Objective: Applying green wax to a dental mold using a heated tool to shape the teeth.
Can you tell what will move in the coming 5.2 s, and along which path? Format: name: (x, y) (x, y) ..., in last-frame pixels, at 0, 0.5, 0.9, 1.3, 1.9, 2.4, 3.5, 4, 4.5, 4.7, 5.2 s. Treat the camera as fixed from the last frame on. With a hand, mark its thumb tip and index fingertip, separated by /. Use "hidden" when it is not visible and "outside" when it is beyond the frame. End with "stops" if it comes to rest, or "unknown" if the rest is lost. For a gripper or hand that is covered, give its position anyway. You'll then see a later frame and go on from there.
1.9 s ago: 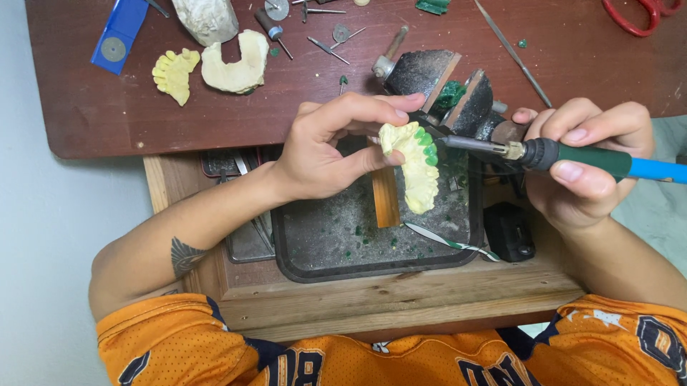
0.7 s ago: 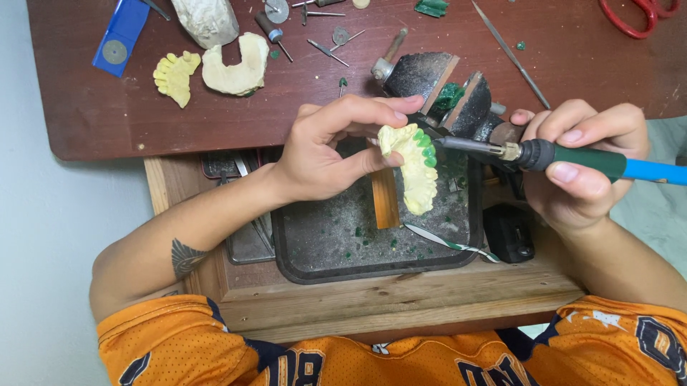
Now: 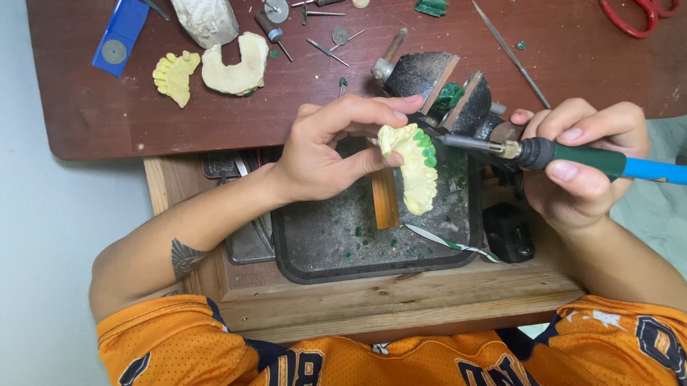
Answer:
blue and green soldering iron: (559, 155) (580, 142) (582, 134) (578, 131) (577, 134) (576, 133) (556, 160) (550, 162) stops
right hand: (554, 165)/(582, 139) (578, 145)/(597, 122) (588, 135)/(605, 118) (581, 133)/(600, 115) (582, 135)/(598, 118) (582, 134)/(600, 117) (547, 171)/(576, 145) stops

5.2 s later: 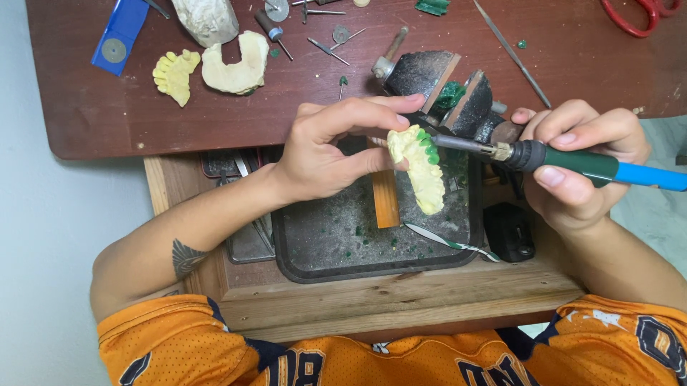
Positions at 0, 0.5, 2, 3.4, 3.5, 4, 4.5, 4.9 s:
blue and green soldering iron: (550, 159) (550, 159) (579, 136) (553, 158) stops
right hand: (542, 171)/(574, 144) (542, 171)/(573, 145) (583, 138)/(604, 120) (544, 169)/(576, 145) stops

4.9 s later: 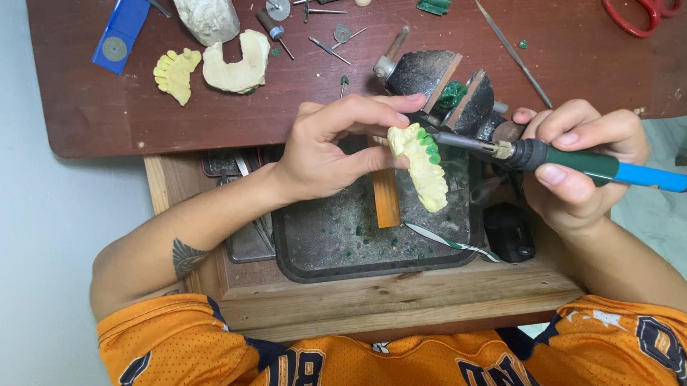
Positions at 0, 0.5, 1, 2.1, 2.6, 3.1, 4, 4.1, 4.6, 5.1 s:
blue and green soldering iron: (552, 158) (554, 157) (552, 157) (583, 139) (584, 130) (581, 129) (583, 130) (582, 130) (561, 158) (551, 160)
right hand: (543, 169)/(575, 145) (544, 169)/(577, 144) (542, 169)/(576, 143) (580, 150)/(603, 124) (588, 137)/(606, 117) (585, 134)/(605, 115) (588, 135)/(606, 116) (586, 135)/(607, 115) (554, 169)/(584, 142) (543, 171)/(576, 145)

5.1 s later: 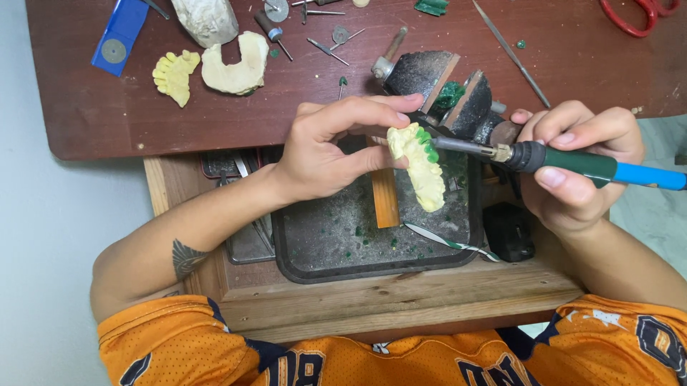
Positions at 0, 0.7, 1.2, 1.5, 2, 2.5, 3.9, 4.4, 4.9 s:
blue and green soldering iron: (550, 160) (550, 159) (554, 158) (547, 159) (547, 158) (553, 159) (578, 132) (577, 134) (583, 141)
right hand: (542, 171)/(575, 145) (541, 170)/(573, 145) (547, 168)/(580, 143) (539, 172)/(571, 145) (541, 171)/(572, 143) (545, 171)/(577, 143) (580, 139)/(602, 118) (580, 139)/(602, 118) (580, 147)/(603, 123)

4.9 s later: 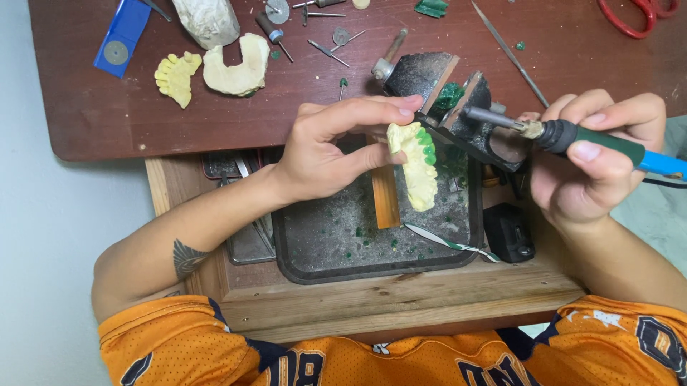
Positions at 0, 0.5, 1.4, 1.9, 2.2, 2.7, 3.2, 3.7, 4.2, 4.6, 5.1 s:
blue and green soldering iron: (582, 139) (552, 160) (550, 158) (551, 159) (551, 159) (581, 143) (580, 134) (579, 130) (578, 131) (579, 134) (571, 149)
right hand: (579, 146)/(603, 122) (544, 171)/(574, 144) (542, 170)/(573, 144) (544, 172)/(573, 145) (544, 174)/(574, 145) (575, 153)/(605, 126) (583, 141)/(604, 118) (579, 137)/(603, 116) (576, 136)/(601, 117) (578, 140)/(602, 118) (565, 156)/(593, 131)

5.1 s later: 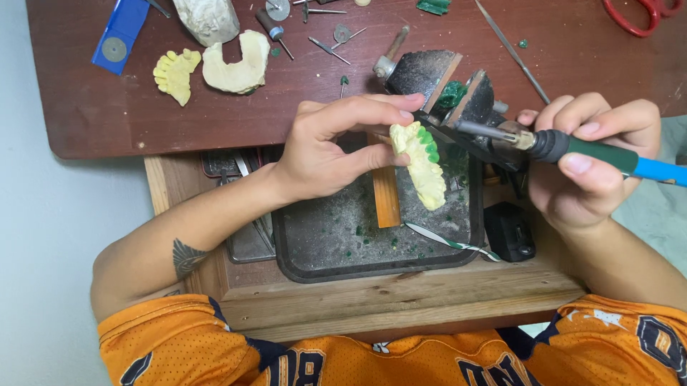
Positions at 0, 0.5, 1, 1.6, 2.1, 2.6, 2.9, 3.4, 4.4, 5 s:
blue and green soldering iron: (573, 149) (557, 158) (553, 158) (556, 159) (558, 158) (556, 159) (556, 158) (563, 156) (583, 131) (583, 132)
right hand: (567, 156)/(596, 131) (548, 168)/(581, 142) (549, 170)/(579, 143) (546, 170)/(578, 144) (549, 169)/(582, 142) (549, 167)/(581, 142) (550, 168)/(581, 143) (555, 164)/(586, 139) (585, 140)/(606, 117) (585, 139)/(605, 118)

